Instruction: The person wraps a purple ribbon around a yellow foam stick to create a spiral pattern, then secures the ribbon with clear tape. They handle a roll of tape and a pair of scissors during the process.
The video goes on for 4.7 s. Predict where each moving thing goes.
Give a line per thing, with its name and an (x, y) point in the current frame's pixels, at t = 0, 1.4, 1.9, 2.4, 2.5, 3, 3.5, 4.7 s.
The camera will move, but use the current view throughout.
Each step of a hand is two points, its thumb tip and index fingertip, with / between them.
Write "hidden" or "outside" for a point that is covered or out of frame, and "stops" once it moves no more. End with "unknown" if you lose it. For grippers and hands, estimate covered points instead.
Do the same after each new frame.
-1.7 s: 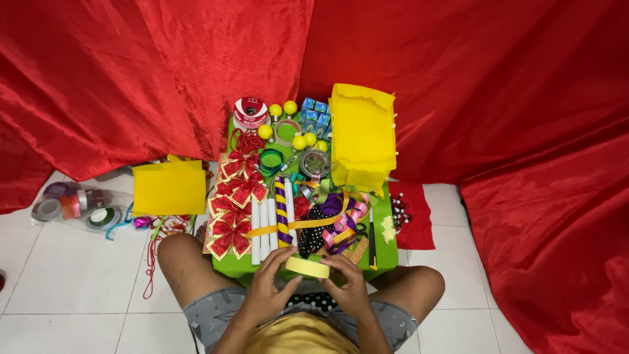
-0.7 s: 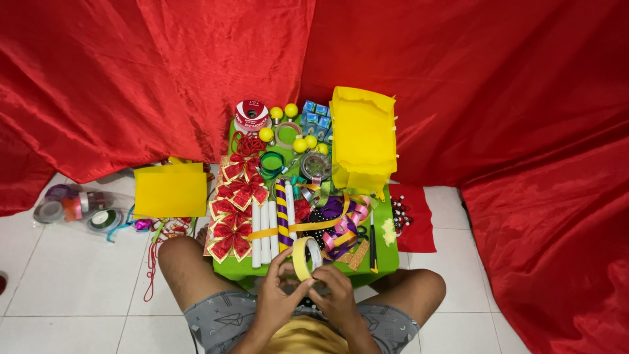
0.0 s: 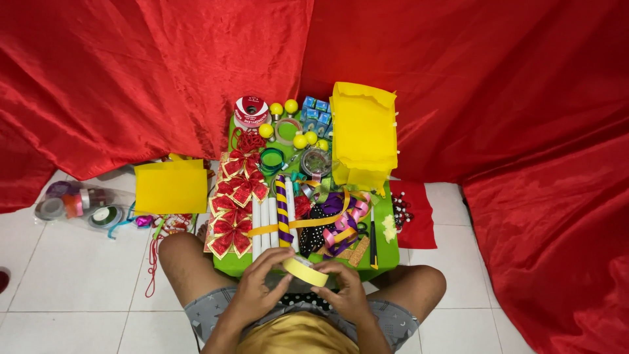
pale yellow tape roll: (305, 270) (318, 257) (331, 274) (330, 276) (330, 276) (329, 276) (330, 277) (324, 260)
left hand: (290, 277)/(295, 253) (307, 285)/(296, 265) (315, 297)/(309, 276) (316, 299)/(312, 275) (316, 300)/(312, 277) (316, 298)/(304, 286) (316, 299)/(312, 277) (299, 275)/(299, 265)
right hand: (312, 288)/(318, 271) (308, 284)/(324, 269) (346, 268)/(342, 253) (341, 268)/(338, 257) (343, 268)/(339, 258) (343, 268)/(339, 258) (344, 269)/(341, 260) (307, 281)/(310, 274)

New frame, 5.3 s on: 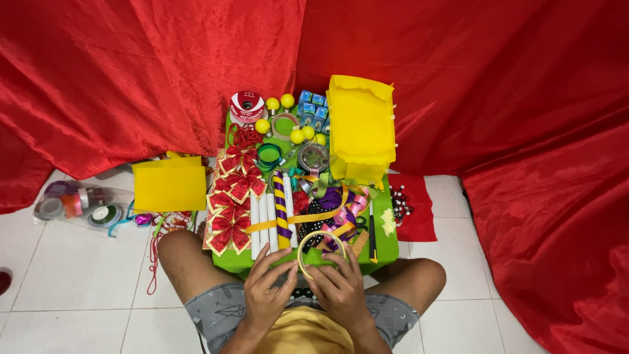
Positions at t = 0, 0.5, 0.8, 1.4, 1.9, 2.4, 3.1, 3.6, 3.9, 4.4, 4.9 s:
left hand: (297, 269)/(295, 261) (293, 266)/(292, 258) (297, 268)/(296, 257) (297, 266)/(297, 259) (297, 266)/(295, 260) (298, 267)/(297, 257) (301, 278)/(300, 273) stops
right hand: (306, 275)/(308, 268) (305, 276)/(308, 269) (307, 275)/(308, 268) (307, 273)/(307, 266) (306, 274)/(306, 265) (306, 274)/(309, 265) (317, 283)/(312, 276) stops

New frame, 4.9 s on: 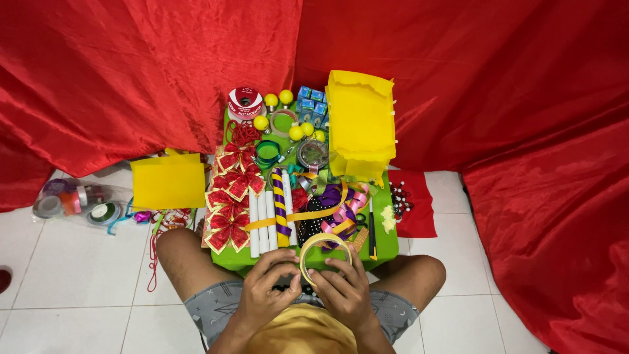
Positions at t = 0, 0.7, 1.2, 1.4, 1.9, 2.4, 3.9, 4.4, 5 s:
pale yellow tape roll: (326, 260) (327, 256) (327, 256) (326, 256) (329, 254) (326, 254) (323, 260) (325, 260) (331, 273)
left hand: (297, 273)/(296, 272) (301, 273)/(301, 267) (300, 270)/(301, 263) (297, 269)/(298, 264) (300, 269)/(298, 257) (302, 265)/(300, 258) (299, 271)/(303, 267) (299, 271)/(303, 267) (310, 287)/(317, 260)
right hand: (311, 280)/(311, 273) (311, 279)/(312, 271) (311, 277)/(311, 271) (310, 278)/(310, 270) (311, 274)/(315, 269) (311, 274)/(312, 268) (316, 278)/(319, 264) (318, 278)/(319, 264) (334, 280)/(331, 269)

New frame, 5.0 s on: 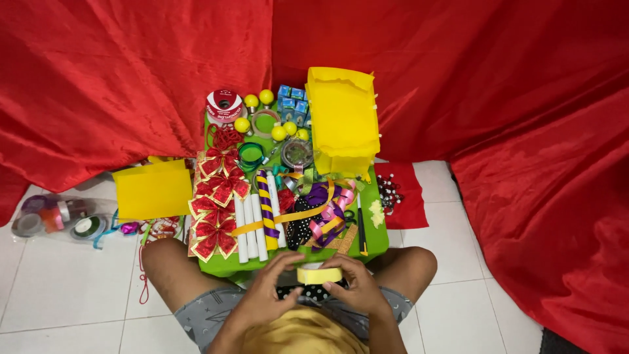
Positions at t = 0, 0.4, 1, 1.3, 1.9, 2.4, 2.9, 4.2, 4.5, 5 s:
pale yellow tape roll: (319, 273) (304, 263) (279, 238) (267, 234) (256, 236) (264, 236) (278, 239) (281, 242) (280, 241) (271, 240)
black and yellow utility knife: (361, 227) (361, 227) (365, 228) (358, 226) (373, 238) (345, 238) (305, 273) (312, 270) (309, 269) (314, 259)
left hand: (300, 289)/(306, 262) (304, 284)/(302, 277) (283, 259)/(276, 240) (270, 255)/(273, 239) (253, 252)/(264, 240) (251, 250)/(271, 243) (261, 254)/(278, 244) (284, 263)/(286, 255) (283, 263)/(285, 252) (273, 259)/(277, 249)
right hand: (323, 281)/(320, 269) (347, 244)/(353, 233) (373, 244)/(374, 231) (372, 246)/(372, 235) (379, 243)/(376, 229) (358, 254)/(356, 236) (327, 280)/(321, 268) (322, 276)/(317, 266) (319, 275)/(314, 265) (328, 271)/(325, 258)

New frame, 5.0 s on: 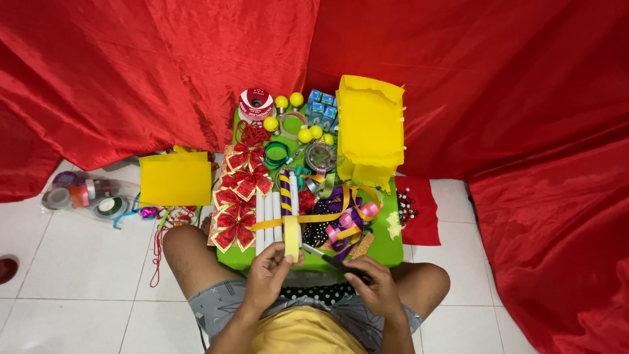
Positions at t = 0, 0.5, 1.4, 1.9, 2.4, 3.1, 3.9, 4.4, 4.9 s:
pale yellow tape roll: (292, 239) (283, 238) (316, 248) (326, 255) (347, 262) (374, 240) stops
black and yellow utility knife: (335, 263) (374, 235) (361, 227) stops
left hand: (293, 258)/(297, 249) (285, 260)/(288, 244) (323, 269)/(321, 254) (334, 277)/(332, 261) (344, 287)/(346, 267) (283, 224)/(283, 216) (292, 231)/(287, 219) stops
right hand: (346, 276)/(344, 263) (372, 245)/(379, 236) (327, 267)/(323, 264) (351, 261)/(346, 264) (376, 258)/(355, 254) (361, 253)/(358, 245) (316, 250)/(294, 245) stops

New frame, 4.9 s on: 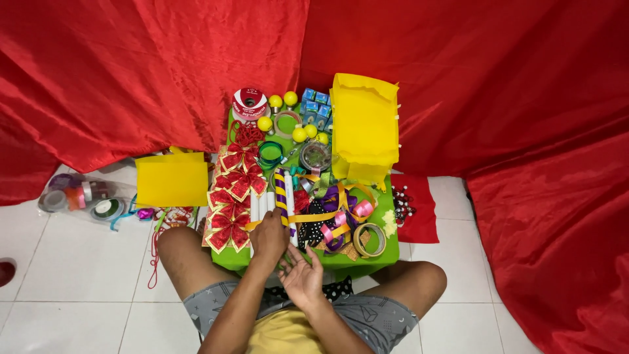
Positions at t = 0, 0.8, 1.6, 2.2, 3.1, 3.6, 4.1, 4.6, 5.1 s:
purple and yellow spiral-wrapped stick: (281, 206) (272, 204) (254, 247) (250, 261) (250, 258) (252, 257) stops
left hand: (288, 228)/(279, 214) (288, 230)/(280, 211) (295, 255)/(276, 235) (296, 262)/(271, 244) (294, 260)/(271, 242) (298, 264)/(276, 243) stops
right hand: (308, 248)/(287, 242) (298, 270)/(289, 249) (328, 265)/(334, 256) (308, 262)/(318, 274) (299, 263)/(311, 265) (314, 262)/(305, 251) (311, 261)/(308, 259) (311, 264)/(307, 255) (318, 261)/(319, 260)

